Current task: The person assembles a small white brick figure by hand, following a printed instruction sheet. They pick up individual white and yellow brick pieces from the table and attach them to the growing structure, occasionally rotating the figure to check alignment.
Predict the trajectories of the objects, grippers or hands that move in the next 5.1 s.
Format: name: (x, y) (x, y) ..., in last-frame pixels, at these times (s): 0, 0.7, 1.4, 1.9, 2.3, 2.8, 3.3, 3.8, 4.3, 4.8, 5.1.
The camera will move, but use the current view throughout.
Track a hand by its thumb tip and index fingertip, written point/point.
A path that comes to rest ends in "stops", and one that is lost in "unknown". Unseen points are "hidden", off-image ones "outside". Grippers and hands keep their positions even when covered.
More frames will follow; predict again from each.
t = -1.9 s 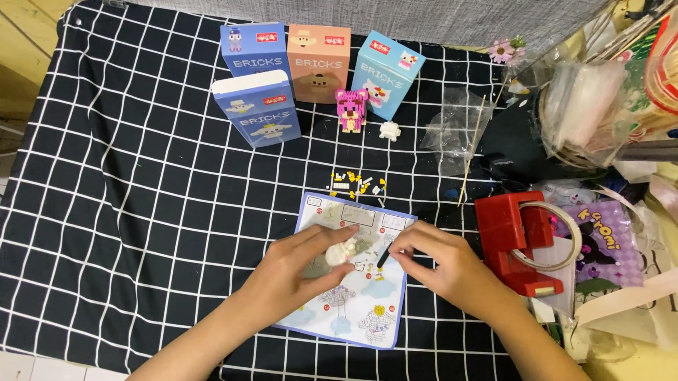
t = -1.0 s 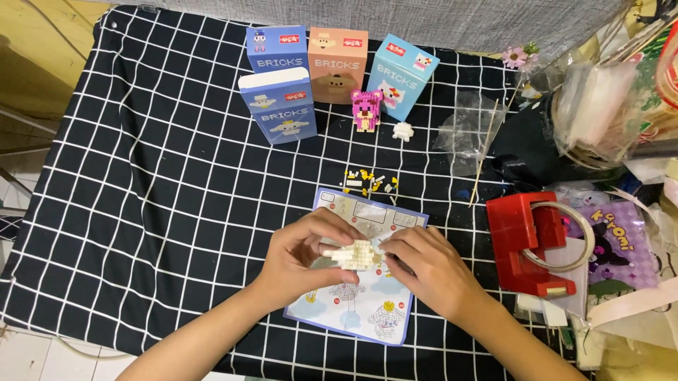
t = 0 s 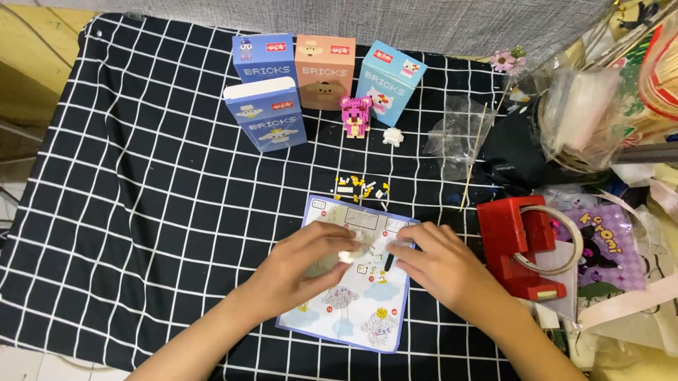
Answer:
white brick figure: (351, 253) (360, 270) (362, 279) (364, 277) (368, 277) (362, 272) (334, 218) (345, 219) (347, 241) (344, 239) (332, 222)
black brick separator tool: (389, 261) (390, 280) (383, 285) (379, 283) (390, 288) (399, 287) (392, 268) (390, 269) (388, 271) stops
left hand: (349, 269)/(360, 249) (358, 291)/(356, 265) (365, 301)/(359, 277) (367, 298)/(363, 274) (365, 295)/(362, 273) (361, 294)/(361, 256) (344, 236)/(338, 202) (348, 241)/(345, 202) (352, 263)/(350, 221) (350, 259)/(346, 220) (338, 238)/(333, 203)
right hand: (402, 268)/(388, 249) (407, 296)/(397, 276) (389, 305)/(386, 290) (389, 300)/(383, 285) (398, 304)/(397, 290) (408, 298)/(398, 294) (398, 268)/(398, 268) (379, 273)/(379, 276) (381, 266)/(380, 267) (386, 262)/(382, 258) (389, 264)/(388, 267)

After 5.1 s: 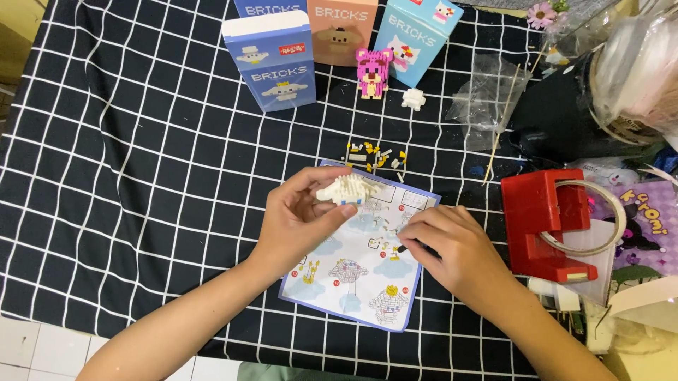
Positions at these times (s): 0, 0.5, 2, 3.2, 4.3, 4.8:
white brick figure: (346, 190) (346, 188) (382, 250) (382, 246) (385, 256) (390, 272)
left hand: (353, 209)/(347, 170) (354, 206)/(348, 167) (383, 277)/(382, 240) (383, 271)/(386, 243) (384, 282)/(388, 247) (383, 300)/(398, 268)
right hand: (405, 239)/(404, 243) (401, 239)/(401, 244) (396, 270)/(396, 255) (401, 257)/(398, 244) (400, 265)/(414, 240) (400, 282)/(396, 256)

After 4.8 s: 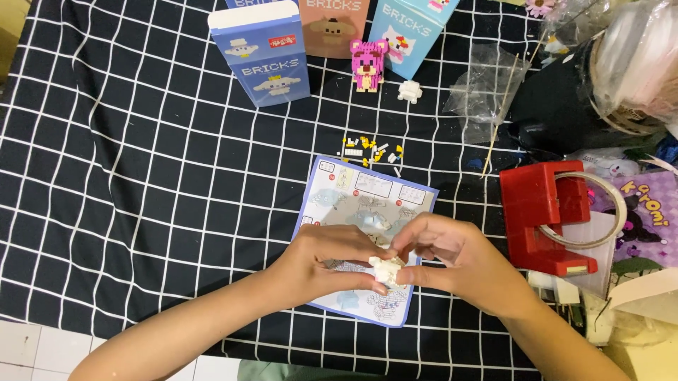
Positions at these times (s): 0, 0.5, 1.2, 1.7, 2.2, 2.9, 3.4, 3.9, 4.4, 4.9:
white brick figure: (387, 269) (386, 266) (385, 250) (376, 234) (369, 218) (366, 214) (358, 205) (346, 190) (354, 200) (361, 211)
left hand: (380, 297)/(395, 265) (383, 293)/(393, 264) (374, 273)/(382, 236) (371, 255)/(372, 221) (365, 234)/(365, 204) (362, 231)/(367, 199) (361, 226)/(359, 194) (352, 209)/(344, 177) (358, 222)/(351, 191) (363, 232)/(354, 202)
right hand: (397, 279)/(393, 252) (396, 276)/(388, 248) (407, 275)/(405, 242) (409, 254)/(415, 230) (395, 263)/(396, 245) (387, 260)/(385, 246) (394, 253)/(390, 245) (399, 235)/(394, 227) (389, 249)/(390, 249) (392, 255)/(388, 246)

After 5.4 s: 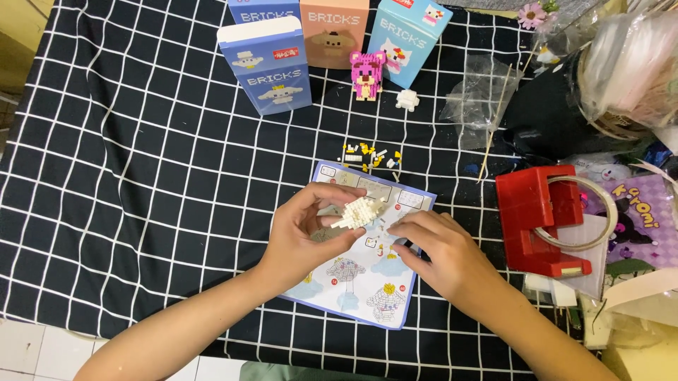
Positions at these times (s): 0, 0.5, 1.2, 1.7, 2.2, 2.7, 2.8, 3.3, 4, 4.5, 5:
white brick figure: (360, 213) (356, 207) (363, 226) (364, 231) (370, 229) (375, 238) (376, 238) (381, 241) (382, 245) (336, 177) (353, 203)
left hand: (366, 233)/(356, 203) (360, 227)/(356, 191) (370, 248)/(363, 210) (372, 253)/(365, 219) (368, 249)/(370, 221) (375, 265)/(373, 233) (375, 265)/(373, 233) (377, 270)/(378, 241) (377, 272)/(379, 241) (336, 193)/(334, 163) (359, 222)/(353, 185)
right hand: (397, 245)/(391, 237) (393, 242)/(388, 240) (396, 248)/(386, 242) (397, 249)/(388, 233) (389, 264)/(394, 233) (390, 262)/(392, 247) (390, 262)/(392, 251) (391, 264)/(392, 254) (388, 271)/(404, 247) (401, 231)/(392, 231) (393, 235)/(385, 232)

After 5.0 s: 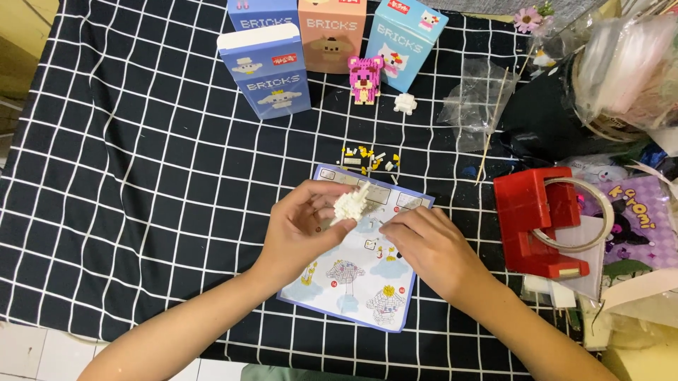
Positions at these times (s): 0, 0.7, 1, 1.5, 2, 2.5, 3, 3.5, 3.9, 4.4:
white brick figure: (351, 205) (358, 214) (358, 213) (361, 222) (370, 238) (369, 237) (367, 234) (366, 242) (366, 244) (366, 237)
left hand: (357, 224)/(351, 188) (362, 235)/(358, 199) (361, 233)/(357, 201) (363, 240)/(354, 213) (374, 259)/(365, 232) (373, 256)/(364, 230) (372, 253)/(360, 229) (371, 255)/(362, 235) (369, 258)/(373, 235) (372, 254)/(373, 226)
right hand: (391, 238)/(383, 235) (387, 248)/(381, 244) (389, 252)/(382, 248) (394, 245)/(384, 240) (387, 257)/(381, 246) (389, 252)/(382, 248) (383, 257)/(380, 238) (379, 262)/(380, 250) stops

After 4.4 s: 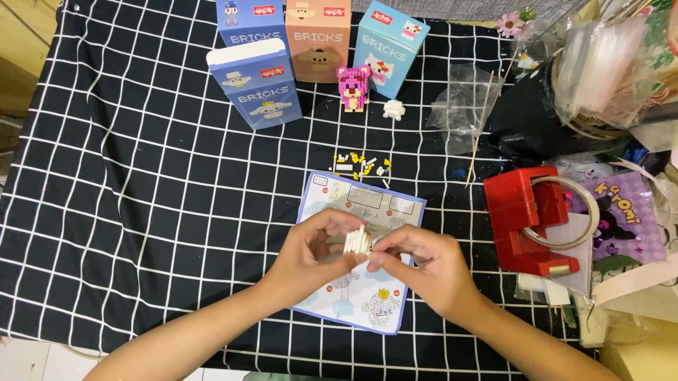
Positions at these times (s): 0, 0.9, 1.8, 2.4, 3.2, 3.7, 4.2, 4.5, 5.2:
white brick figure: (358, 241) (349, 232) (361, 245) (366, 254) (369, 257) (367, 251) (363, 249) (361, 250) (356, 228)
left hand: (364, 258)/(365, 230) (340, 218)/(367, 214) (357, 258)/(367, 233) (362, 283)/(370, 242) (359, 280)/(375, 236) (364, 276)/(377, 232) (371, 266)/(377, 226) (368, 265)/(377, 229) (358, 248)/(361, 203)
right hand: (375, 261)/(374, 254) (385, 268)/(383, 259) (380, 271)/(379, 257) (384, 277)/(377, 267) (391, 279)/(385, 267) (395, 283)/(383, 263) (383, 264)/(377, 245) (383, 263)/(376, 248) (392, 247)/(383, 237)

